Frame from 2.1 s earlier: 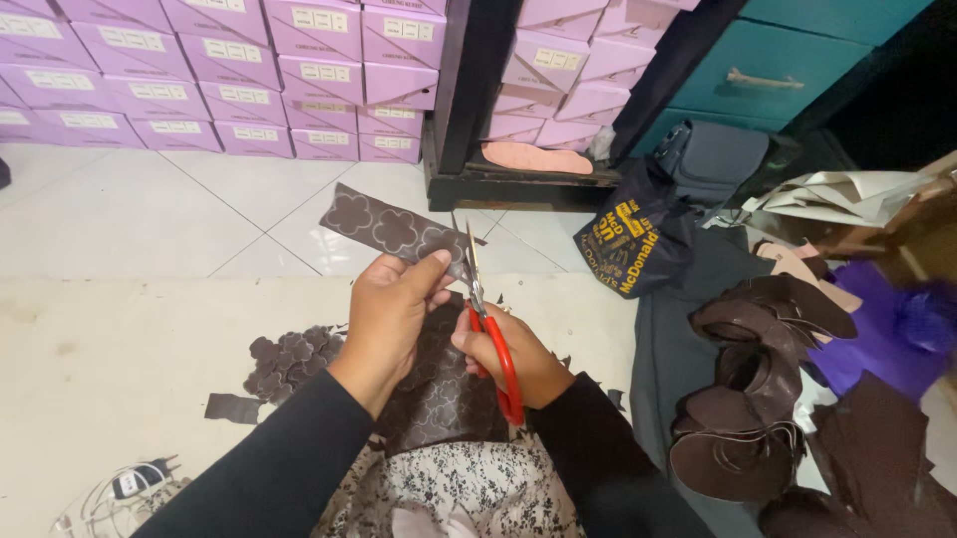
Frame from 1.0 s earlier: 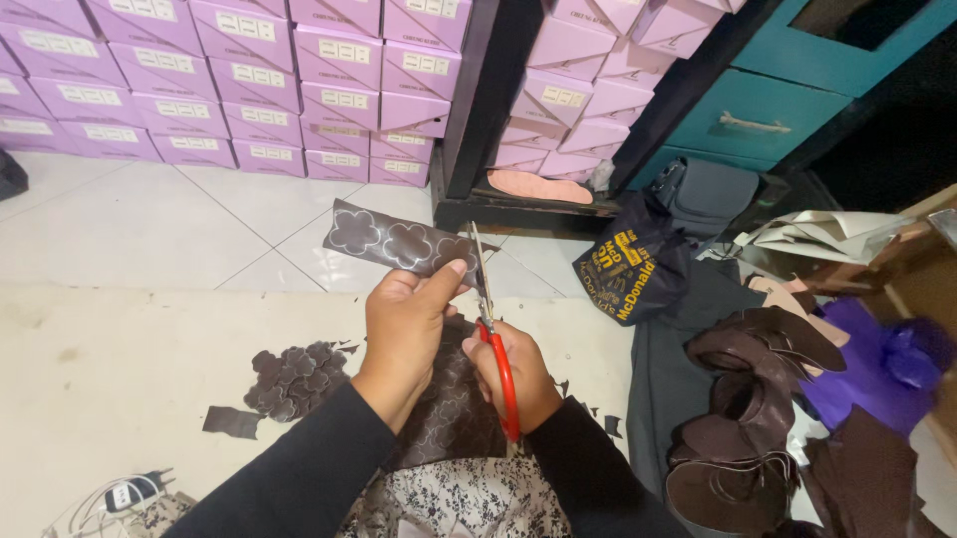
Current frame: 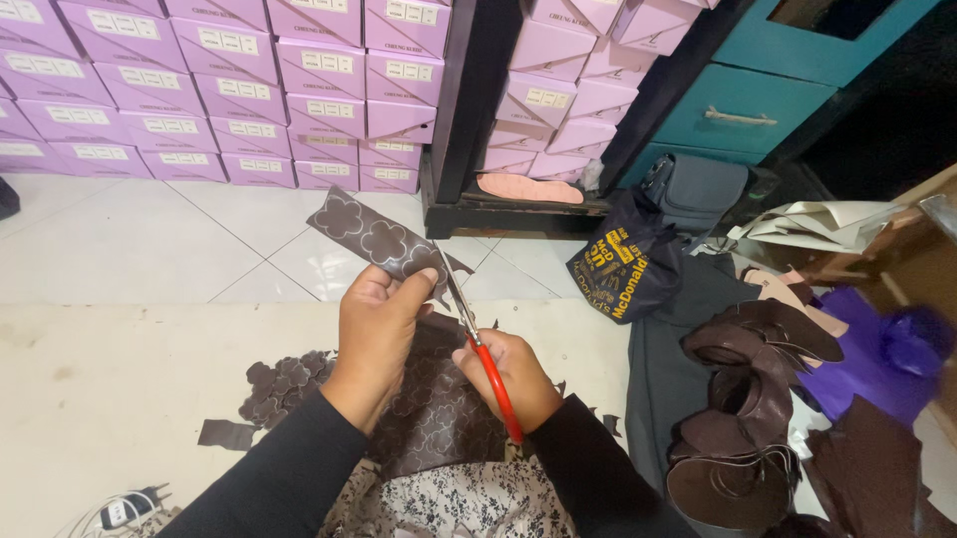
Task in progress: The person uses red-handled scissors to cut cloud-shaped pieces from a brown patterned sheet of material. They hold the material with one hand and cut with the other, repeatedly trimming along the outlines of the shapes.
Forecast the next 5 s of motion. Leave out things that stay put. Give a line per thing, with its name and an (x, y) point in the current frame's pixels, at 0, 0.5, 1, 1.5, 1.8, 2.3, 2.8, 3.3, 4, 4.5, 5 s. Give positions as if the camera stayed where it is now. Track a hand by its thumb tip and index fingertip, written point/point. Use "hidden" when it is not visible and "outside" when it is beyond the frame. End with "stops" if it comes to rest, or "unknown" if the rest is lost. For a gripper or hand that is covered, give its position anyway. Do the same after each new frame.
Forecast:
red-handled scissors: (474, 338) (479, 333) (487, 334) (489, 338) (490, 335) (496, 336) (495, 333) (489, 333) (485, 338) (487, 342) (498, 336)
brown patterned strip: (381, 244) (396, 242) (406, 236) (410, 240) (414, 252) (412, 269) (420, 278) (415, 283) (398, 262) (396, 249) (407, 231)
left hand: (430, 272)/(429, 268) (445, 281)/(443, 274) (450, 282)/(447, 274) (446, 285)/(443, 269) (454, 286)/(451, 279) (463, 297)/(465, 305) (467, 294)/(472, 300) (462, 292)/(469, 299) (455, 284)/(458, 289) (443, 280)/(443, 277) (441, 280)/(437, 267)
right hand: (457, 355)/(465, 370) (463, 356)/(470, 366) (475, 360)/(485, 369) (478, 363)/(486, 370) (476, 365)/(484, 368) (487, 364)/(493, 372) (480, 358)/(480, 362) (470, 353)/(474, 363) (471, 361)/(477, 371) (472, 363)/(482, 375) (476, 364)/(503, 377)

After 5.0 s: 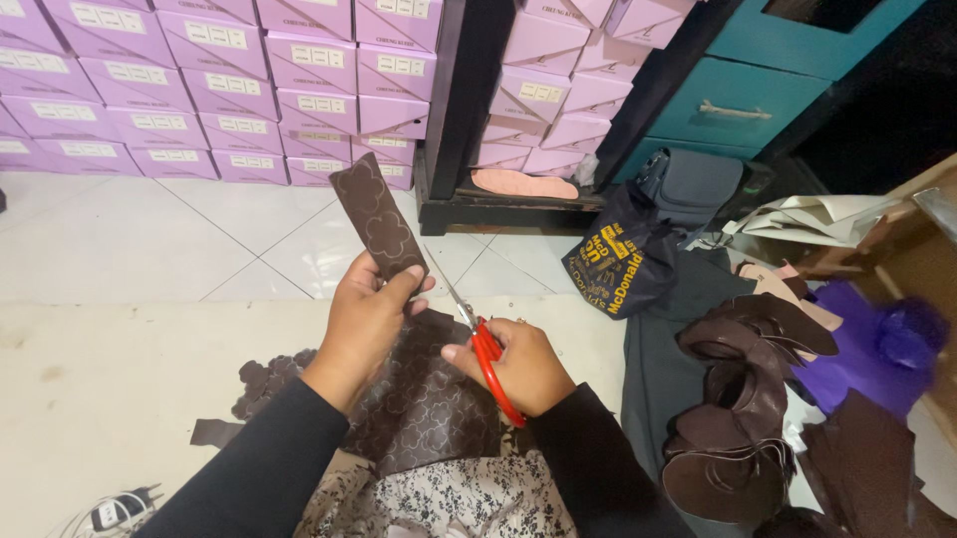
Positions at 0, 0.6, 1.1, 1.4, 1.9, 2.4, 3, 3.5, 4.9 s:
red-handled scissors: (477, 327) (462, 326) (455, 328) (459, 327) (458, 331) (459, 330) (461, 328) (460, 330) (461, 336)
brown patterned strip: (381, 224) (385, 236) (376, 239) (374, 233) (408, 231) (412, 228) (413, 225) (414, 224) (426, 237)
left hand: (417, 272)/(413, 260) (430, 270)/(427, 264) (422, 270)/(419, 263) (411, 271)/(416, 264) (416, 277)/(416, 240) (419, 277)/(419, 238) (419, 276)/(421, 236) (418, 277)/(418, 233) (420, 289)/(408, 216)
right hand: (455, 357)/(482, 369) (449, 350)/(451, 361) (439, 348)/(439, 358) (446, 347)/(453, 364) (444, 357)/(449, 366) (446, 360)/(454, 366) stops

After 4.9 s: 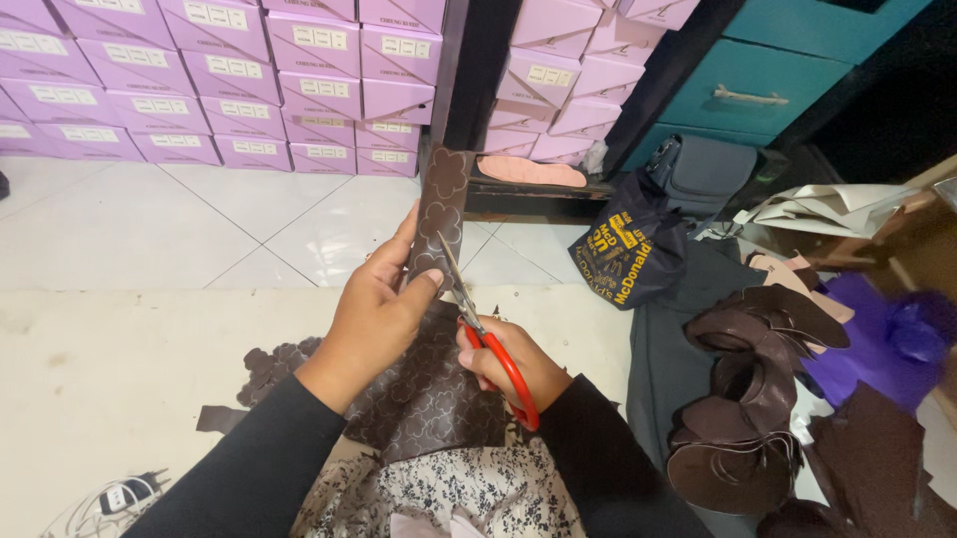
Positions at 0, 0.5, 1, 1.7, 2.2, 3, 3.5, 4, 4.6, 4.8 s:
brown patterned strip: (441, 221) (440, 221) (435, 223) (418, 226) (418, 226) (432, 236) (445, 229) (464, 234) stops
left hand: (435, 276)/(423, 199) (432, 278)/(423, 200) (443, 282)/(430, 219) (442, 268)/(443, 261) (436, 270)/(439, 259) (439, 276)/(446, 277) (441, 277)/(443, 273) (443, 271)/(449, 281) stops

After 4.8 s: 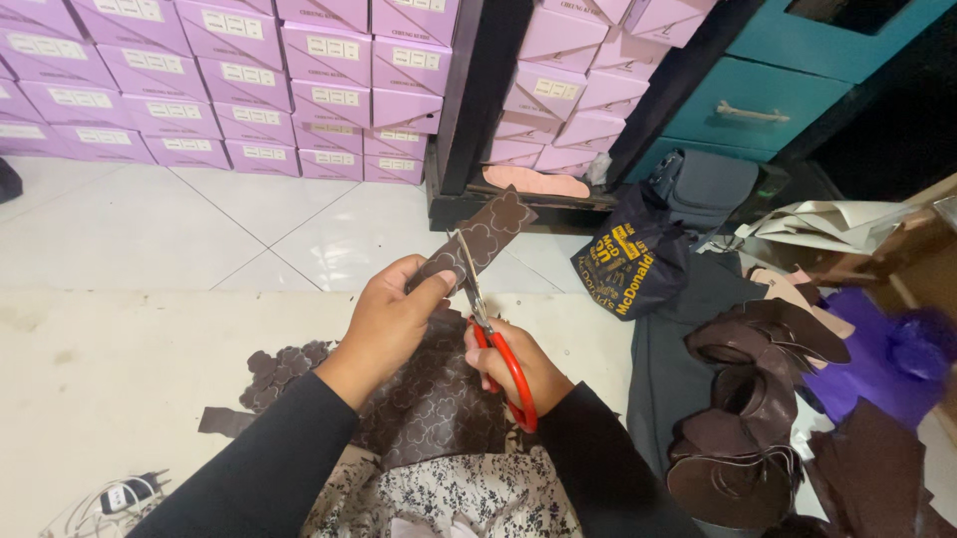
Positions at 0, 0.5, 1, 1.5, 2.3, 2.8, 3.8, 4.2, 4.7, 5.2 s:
brown patterned strip: (474, 245) (472, 245) (464, 252) (476, 254) (471, 259) (468, 270) (460, 275) (462, 274) (478, 275) (478, 266)

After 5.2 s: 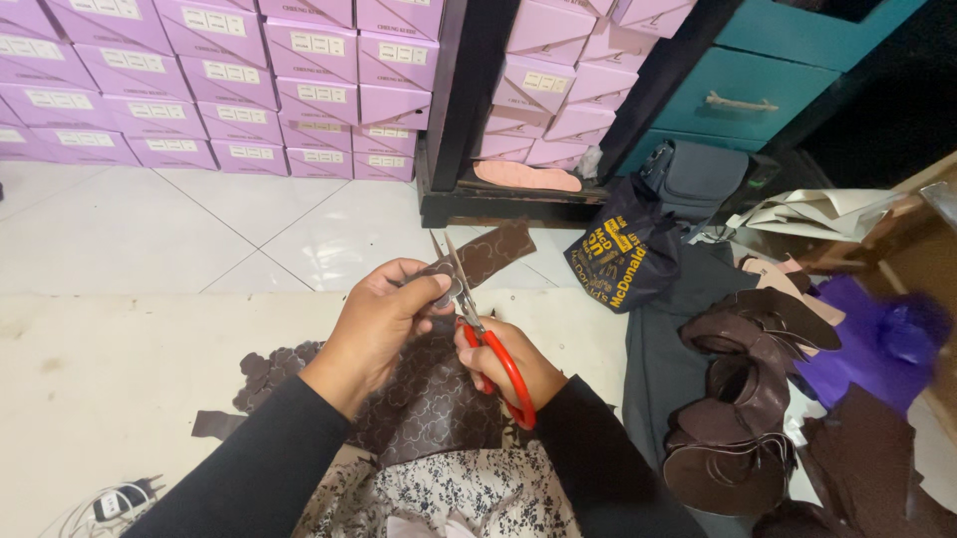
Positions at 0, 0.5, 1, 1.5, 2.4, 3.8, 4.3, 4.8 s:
left hand: (442, 280)/(439, 280) (438, 277)/(429, 281) (438, 274)/(425, 280) (432, 277)/(420, 286) (427, 280)/(420, 286) (433, 274)/(441, 276) stops

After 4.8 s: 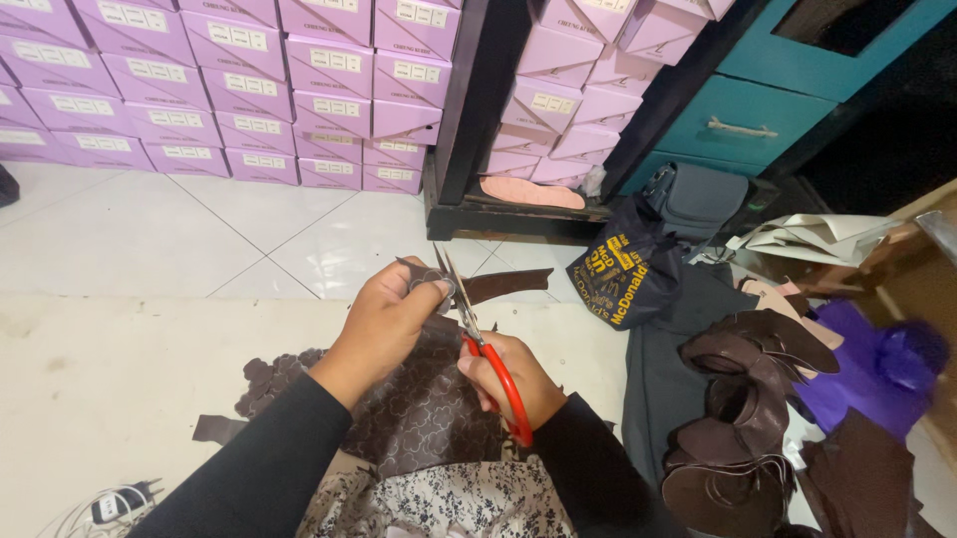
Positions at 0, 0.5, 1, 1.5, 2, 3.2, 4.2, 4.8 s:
brown patterned strip: (476, 285) (471, 278) (460, 289) (457, 288) (453, 280) (446, 280) (437, 278) (436, 287)
left hand: (442, 284)/(447, 286) (454, 283)/(462, 283) (443, 286)/(451, 293) (439, 284)/(453, 284) (445, 283)/(455, 291) (444, 292)/(454, 299) (433, 292)/(441, 300) (442, 303)/(452, 310)

